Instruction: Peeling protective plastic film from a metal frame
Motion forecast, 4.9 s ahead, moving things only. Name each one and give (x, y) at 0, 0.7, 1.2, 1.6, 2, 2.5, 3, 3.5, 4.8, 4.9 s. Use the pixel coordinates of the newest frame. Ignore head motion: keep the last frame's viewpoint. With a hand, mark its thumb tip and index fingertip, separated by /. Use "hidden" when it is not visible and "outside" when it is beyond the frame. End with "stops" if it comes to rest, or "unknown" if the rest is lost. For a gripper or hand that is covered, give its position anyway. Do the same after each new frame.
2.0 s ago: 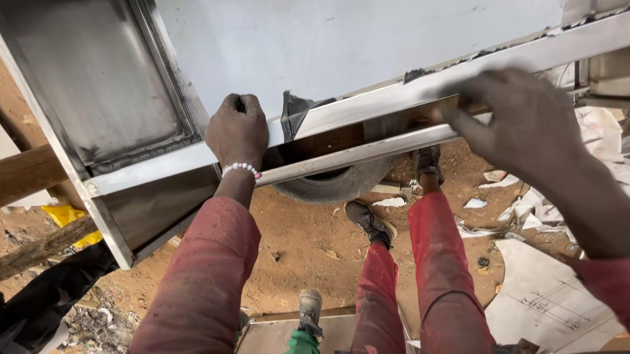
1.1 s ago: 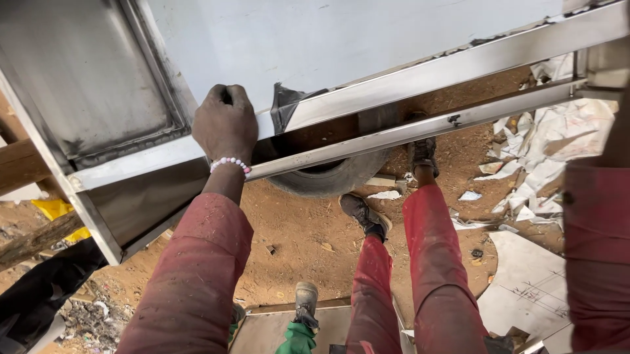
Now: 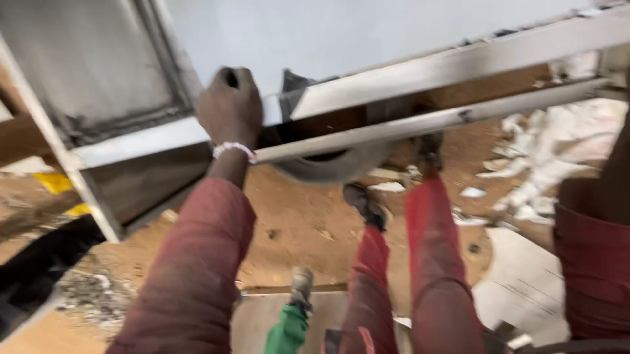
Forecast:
black-backed protective film piece: (293, 90) (298, 104) (301, 112) (294, 76) (309, 69) (323, 230) hidden hidden hidden hidden
small white film scrap: hidden hidden hidden hidden hidden (290, 107) (287, 101) (288, 92) hidden hidden
left hand: (244, 76)/(244, 90) (234, 47)/(249, 86) (238, 44)/(251, 85) (240, 51)/(252, 83) (213, 57)/(253, 88) (239, 58)/(252, 81) (278, 75)/(281, 85) (277, 92)/(284, 89) (264, 149)/(254, 139) (266, 141)/(256, 130)
right hand: (479, 107)/(467, 92) (290, 107)/(280, 79) (288, 76)/(291, 74) (281, 37)/(279, 38) (292, 49)/(297, 54) (356, 259)/(358, 248) (357, 6)/(368, 18) (347, 7)/(364, 30) (360, 11)/(375, 49) (361, 15)/(374, 50)

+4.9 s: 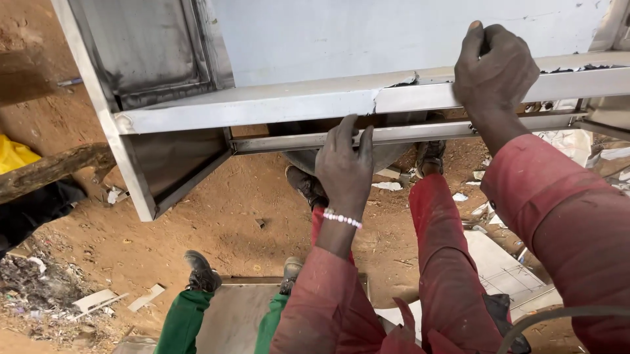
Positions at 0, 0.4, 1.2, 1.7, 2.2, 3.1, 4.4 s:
black-backed protective film strip: (363, 102) (363, 102) (363, 102) (356, 93) (354, 80) (319, 2) hidden
left hand: (371, 129)/(356, 118) (368, 118)/(365, 115) (366, 118)/(366, 117) (348, 95)/(342, 93) (365, 57)/(336, 76) (332, 10)/outside (349, 121)/(350, 124)

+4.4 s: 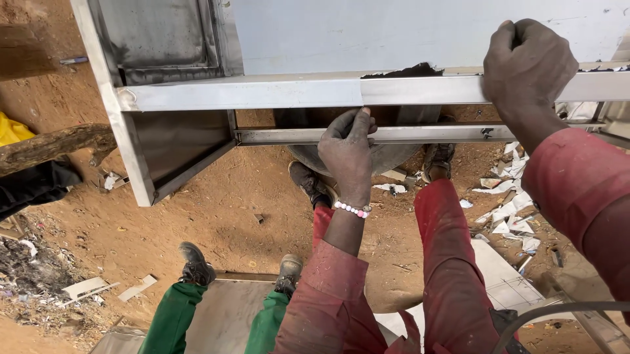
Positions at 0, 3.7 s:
left hand: (366, 109)/(367, 113) (144, 114)/(149, 116)

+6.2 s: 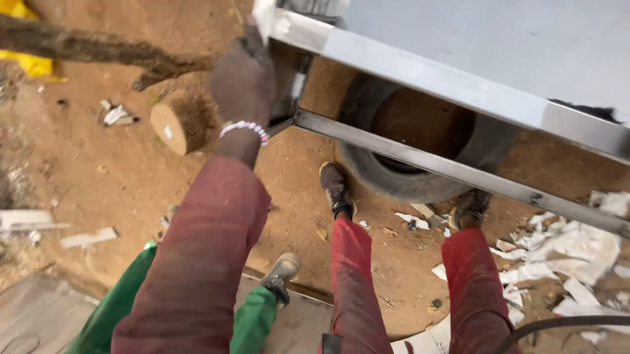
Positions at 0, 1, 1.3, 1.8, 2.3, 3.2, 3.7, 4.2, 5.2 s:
left hand: (254, 25)/(263, 67) (267, 19)/(258, 55) (265, 19)/(256, 52) (261, 19)/(251, 48) (261, 25)/(250, 52) (314, 64)/(308, 58) (316, 63)/(314, 64) (315, 63)/(312, 61) (316, 60)/(311, 59)
right hand: (597, 53)/(583, 83) (287, 70)/(279, 91) (319, 188)/(313, 170) outside (377, 11)/(387, 18) (375, 12)/(400, 53) (378, 13)/(401, 52) (385, 14)/(403, 52) (386, 15)/(402, 51)

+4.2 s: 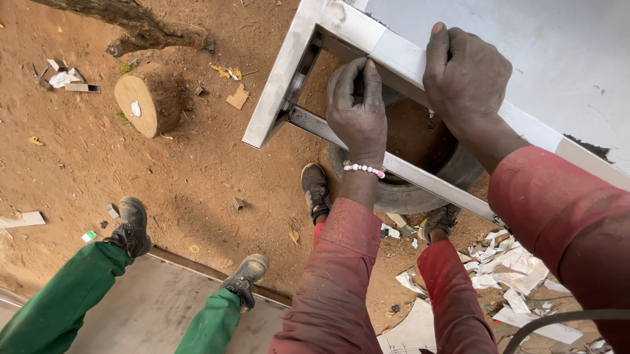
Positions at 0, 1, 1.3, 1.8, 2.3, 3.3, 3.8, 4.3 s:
white protective film strip: (388, 48) (388, 48) (389, 47) (388, 47) (392, 48) (406, 33) (379, 26) (378, 22)
left hand: (369, 64)/(365, 61) (369, 62)/(366, 59) (376, 68)/(363, 60) (381, 66)/(372, 62) (386, 55)/(373, 62) outside/(394, 19) (312, 24)/(279, 38) (314, 22)/(284, 57)
right hand: (442, 27)/(448, 69) (442, 28)/(448, 67) (441, 24)/(447, 64) (442, 25)/(447, 62) (440, 25)/(444, 65) (453, 23)/(458, 53) (386, 36)/(394, 18) (375, 51)/(386, 19)

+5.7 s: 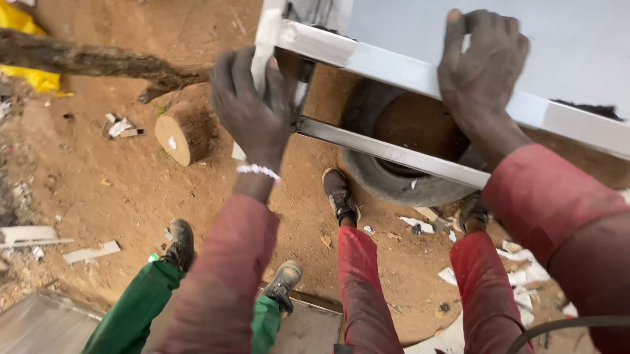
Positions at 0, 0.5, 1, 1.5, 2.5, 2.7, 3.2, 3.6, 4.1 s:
white protective film strip: (466, 43) (453, 47) (448, 50) (450, 48) hidden hidden hidden hidden hidden
left hand: (276, 62)/(255, 50) (342, 59)/(338, 59) (364, 105)/(359, 103) (336, 70)/(329, 68) (346, 72)/(332, 68) (346, 66)/(335, 60) (354, 71)/(335, 62) (349, 69)/(335, 58) (351, 61)/(332, 54)
right hand: (453, 10)/(454, 34) (441, 13)/(446, 45) (439, 21)/(443, 43) (442, 26)/(446, 46) (440, 24)/(445, 55) (441, 25)/(445, 55) (440, 27)/(444, 54) stops

